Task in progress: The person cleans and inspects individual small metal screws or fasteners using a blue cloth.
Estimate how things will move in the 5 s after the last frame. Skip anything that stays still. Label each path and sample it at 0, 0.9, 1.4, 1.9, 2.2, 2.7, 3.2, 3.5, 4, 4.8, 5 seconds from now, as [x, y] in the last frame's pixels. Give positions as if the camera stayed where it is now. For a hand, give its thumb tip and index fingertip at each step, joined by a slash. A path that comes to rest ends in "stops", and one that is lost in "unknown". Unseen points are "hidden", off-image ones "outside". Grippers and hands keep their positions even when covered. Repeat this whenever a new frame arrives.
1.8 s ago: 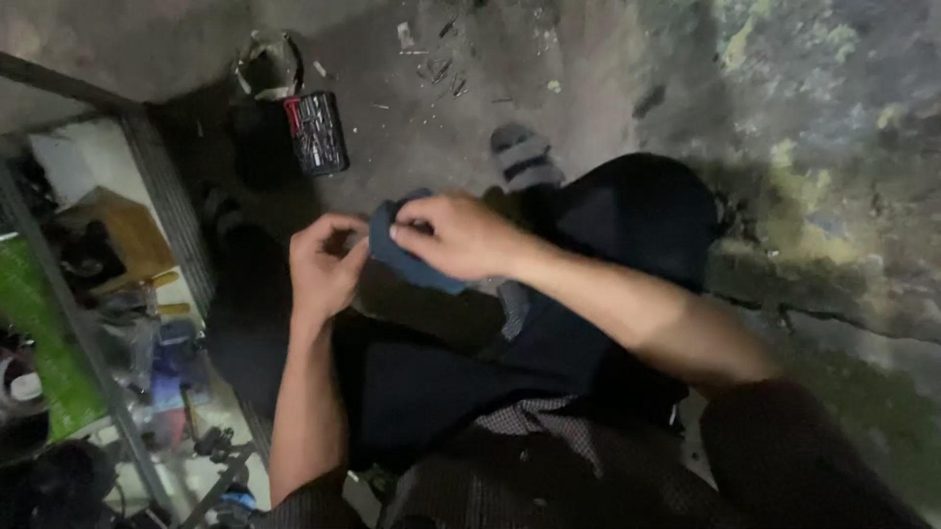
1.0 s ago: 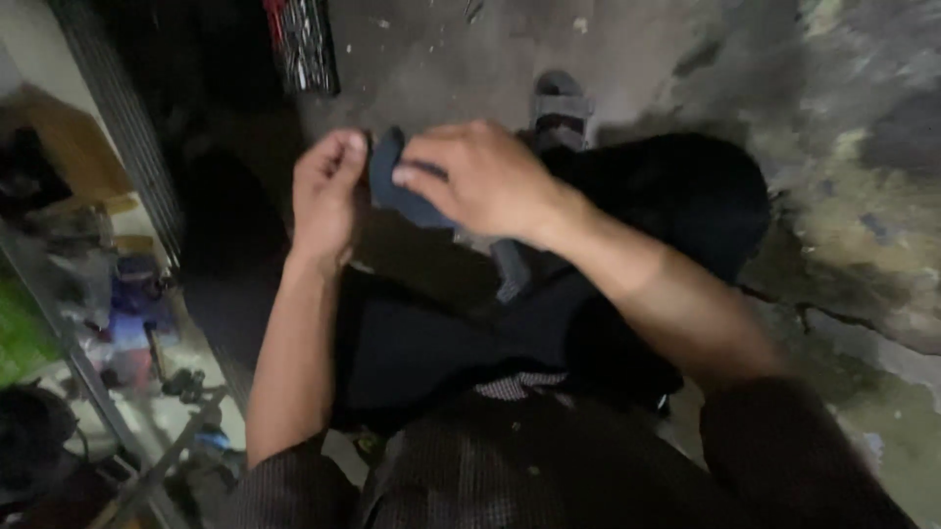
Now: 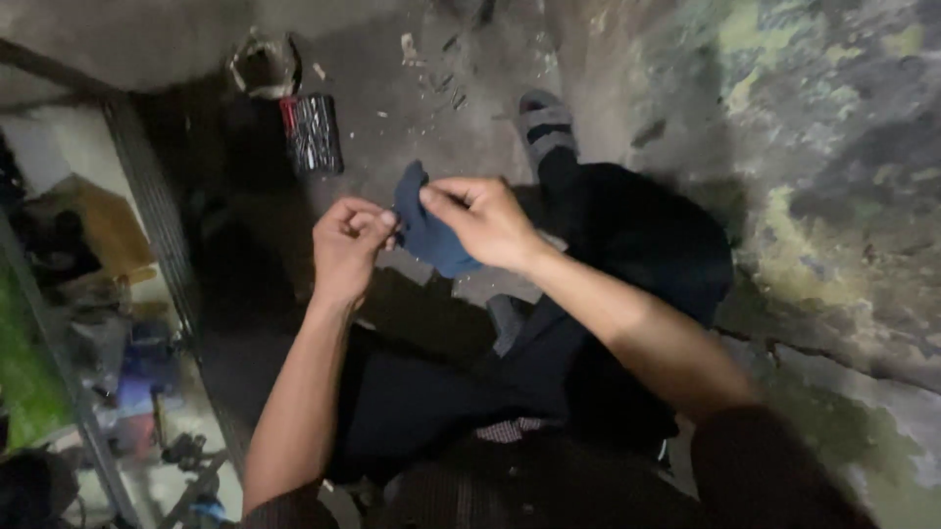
blue cloth: [431, 231] [445, 228] [446, 262] [445, 241] [448, 248] [453, 244] [446, 241] [439, 236] [412, 213] [384, 236] [371, 209]
thin metal screwdriver bit: [383, 218] [402, 207] hidden hidden hidden hidden hidden hidden hidden hidden hidden
left hand: [392, 217]/[384, 216] [386, 212]/[389, 190] [397, 221]/[400, 216] [402, 213]/[404, 198] [402, 214]/[404, 213] [414, 213]/[419, 205] [406, 209]/[413, 205] [397, 207]/[407, 201] [380, 207]/[382, 209] [341, 190]/[348, 180] [328, 187]/[337, 181]
right hand: [426, 196]/[421, 197] [437, 199]/[428, 196] [426, 233]/[421, 239] [424, 229]/[430, 216] [427, 235]/[429, 224] [435, 229]/[437, 221] [428, 230]/[433, 220] [421, 227]/[424, 210] [406, 234]/[419, 212] [363, 212]/[366, 206] [359, 217]/[368, 198]

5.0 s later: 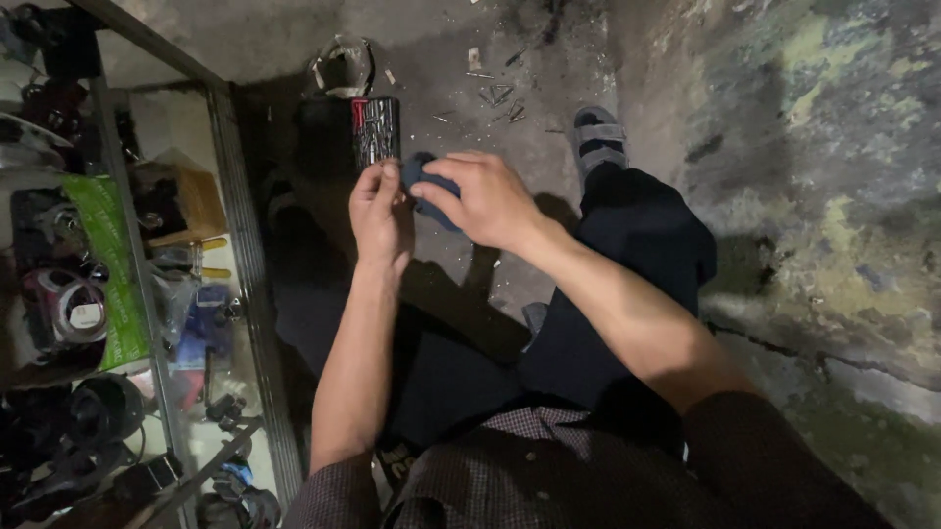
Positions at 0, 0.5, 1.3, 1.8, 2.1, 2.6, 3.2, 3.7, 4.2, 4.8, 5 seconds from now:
blue cloth: [429, 187] [461, 172] [473, 150] [468, 152] [470, 149] [479, 198] [479, 155] [464, 212] [471, 195] [468, 200] [468, 206]
thin metal screwdriver bit: hidden hidden [434, 161] [430, 192] [432, 183] [435, 174] hidden hidden [391, 169] stops
left hand: [389, 168]/[396, 164] [413, 171]/[404, 146] [424, 180]/[430, 191] [442, 191]/[439, 193] [435, 188]/[427, 186] [427, 187]/[425, 181] [404, 179]/[398, 171] [407, 177]/[408, 167] [377, 167]/[381, 162] [360, 153]/[369, 158] [404, 164]/[407, 164]
right hand: [418, 192]/[427, 177] [464, 139]/[464, 131] [458, 149]/[471, 125] [450, 182]/[458, 159] [453, 168]/[463, 147] [454, 166]/[463, 150] [465, 115]/[476, 102] [426, 184]/[420, 170] [440, 154]/[435, 146] [437, 165]/[437, 148] [434, 178]/[428, 159]

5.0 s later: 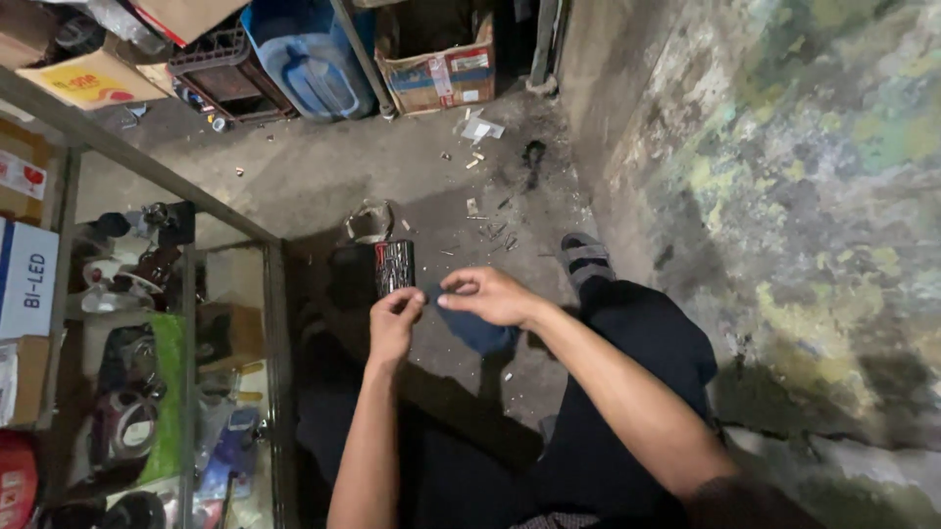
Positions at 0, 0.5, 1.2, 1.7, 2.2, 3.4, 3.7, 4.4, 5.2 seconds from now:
blue cloth: [473, 325] [476, 324] [476, 322] [471, 318] [462, 318] [464, 305] [458, 302] [509, 248] [477, 310]
thin metal screwdriver bit: [411, 298] [410, 296] [432, 304] [405, 299] hidden [447, 321] [445, 316] [437, 303] hidden
left hand: [422, 297]/[425, 297] [390, 289]/[399, 293] [419, 300]/[422, 299] [382, 295]/[386, 290] [427, 296]/[431, 305] [438, 309]/[436, 307] [439, 310]/[449, 319] [430, 313]/[427, 309] [416, 314]/[416, 314]
right hand: [444, 303]/[440, 290] [452, 298]/[451, 288] [457, 297]/[454, 289] [457, 300]/[453, 292] [447, 312]/[448, 299] [451, 295]/[454, 278] [452, 291]/[453, 276] [512, 223]/[515, 215] [471, 295]/[470, 278]

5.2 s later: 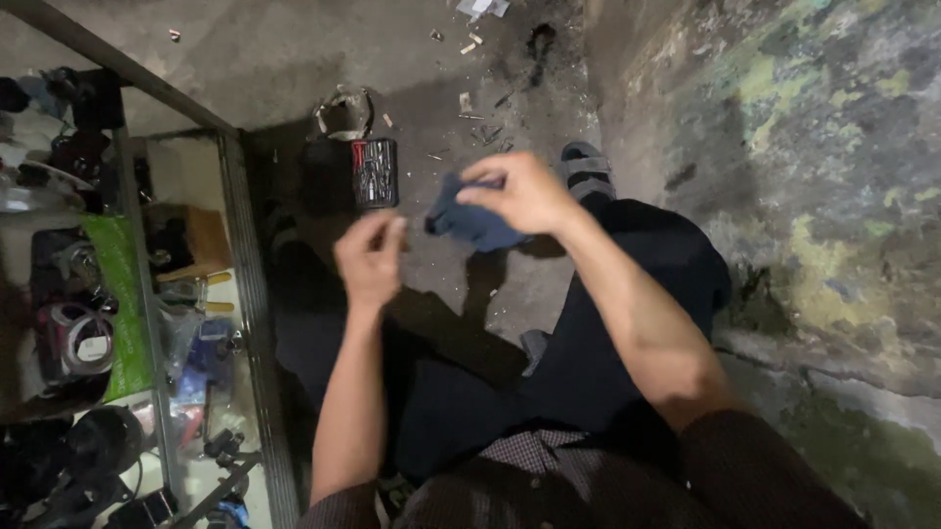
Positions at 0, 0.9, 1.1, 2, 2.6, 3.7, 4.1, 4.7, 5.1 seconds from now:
blue cloth: [470, 219] [455, 234] [452, 235] [465, 226] [469, 213] [466, 233] [457, 229] [456, 224] [457, 259]
left hand: [400, 221]/[399, 220] [420, 221]/[420, 222] [412, 219]/[412, 213] [426, 218]/[412, 187] [426, 220]/[430, 215] [426, 213]/[426, 217] [417, 207]/[419, 206] [427, 214]/[423, 205] [412, 223]/[413, 215]
right hand: [465, 203]/[463, 181] [443, 222]/[444, 204] [443, 215]/[445, 196] [454, 206]/[452, 188] [463, 189]/[461, 168] [451, 223]/[449, 206] [446, 217]/[446, 199] [444, 222]/[442, 201] [440, 232]/[427, 227]

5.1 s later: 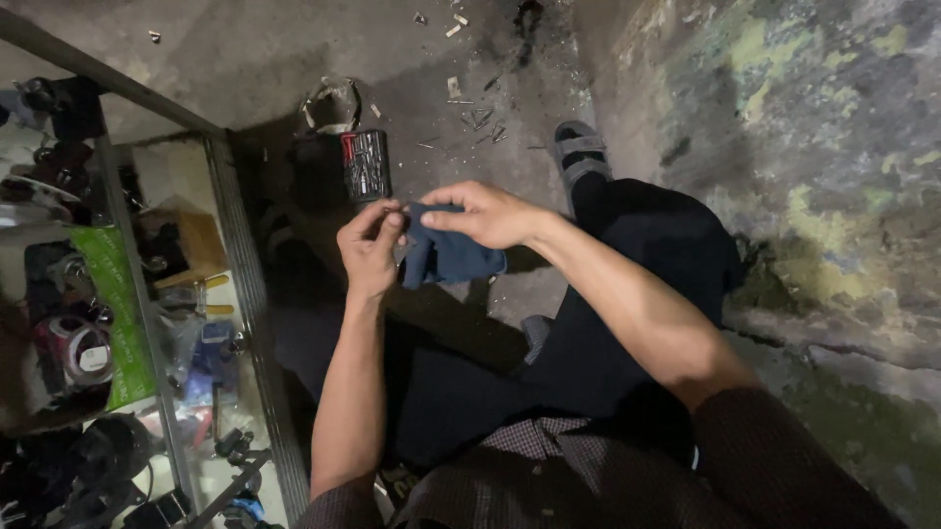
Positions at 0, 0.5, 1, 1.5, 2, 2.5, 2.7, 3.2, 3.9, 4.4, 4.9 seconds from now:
blue cloth: [445, 250] [439, 213] [459, 221] [456, 189] [466, 196] [472, 231] [478, 211] [477, 226] [463, 209] [458, 160] [442, 228]
thin metal screwdriver bit: hidden [384, 194] [410, 191] [435, 188] [424, 200] [412, 212] [424, 219] [428, 207] [433, 189] [432, 194] hidden
left hand: [398, 214]/[399, 206] [366, 193]/[373, 187] [426, 211]/[408, 204] [424, 211]/[431, 214] [427, 210]/[427, 221] [389, 205]/[398, 222] [406, 215]/[408, 223] [383, 201]/[394, 212] [426, 207]/[424, 208] [424, 212]/[418, 217] [407, 203]/[408, 200]
right hand: [425, 223]/[413, 218] [432, 205]/[433, 186] [440, 203]/[434, 178] [449, 170]/[454, 147] [446, 168]/[455, 147] [448, 203]/[438, 190] [452, 192]/[444, 175] [452, 216]/[445, 198] [454, 168]/[448, 166] [464, 147]/[457, 134] [431, 223]/[422, 207]

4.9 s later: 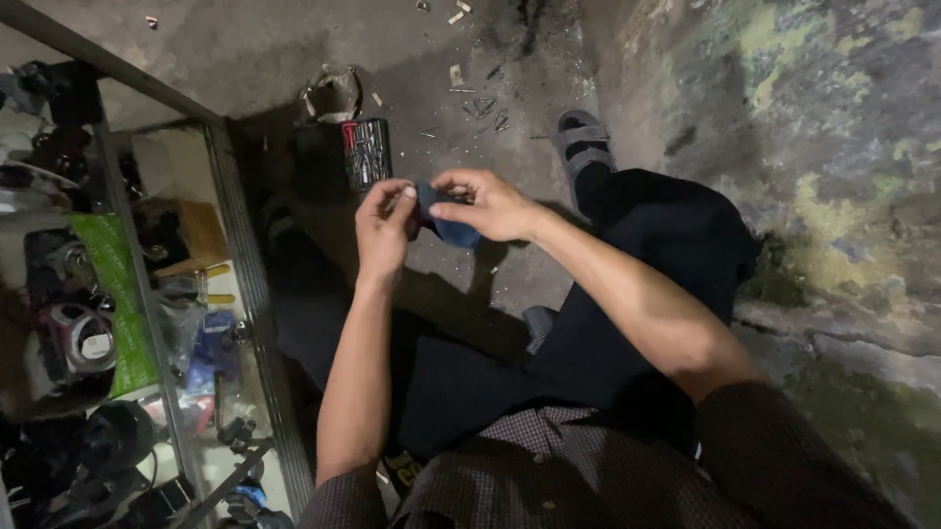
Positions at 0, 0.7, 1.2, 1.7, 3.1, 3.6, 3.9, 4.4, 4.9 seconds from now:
blue cloth: [447, 217] [459, 199] [460, 152] [473, 229] [455, 203] [466, 207] [461, 179] [473, 218] [452, 191]
left hand: [411, 191]/[412, 189] [434, 201]/[423, 197] [431, 202]/[429, 208] [433, 209]/[429, 208] [411, 189]/[411, 187] [441, 194]/[439, 198] [435, 196]/[439, 192] [439, 206]/[438, 202] [319, 198]/[325, 198]
right hand: [435, 212]/[426, 195] [444, 192]/[439, 168] [468, 142]/[466, 118] [454, 206]/[447, 191] [454, 197]/[447, 182] [464, 188]/[453, 168] [466, 173]/[460, 154] [460, 207]/[447, 187] [455, 193]/[449, 174]

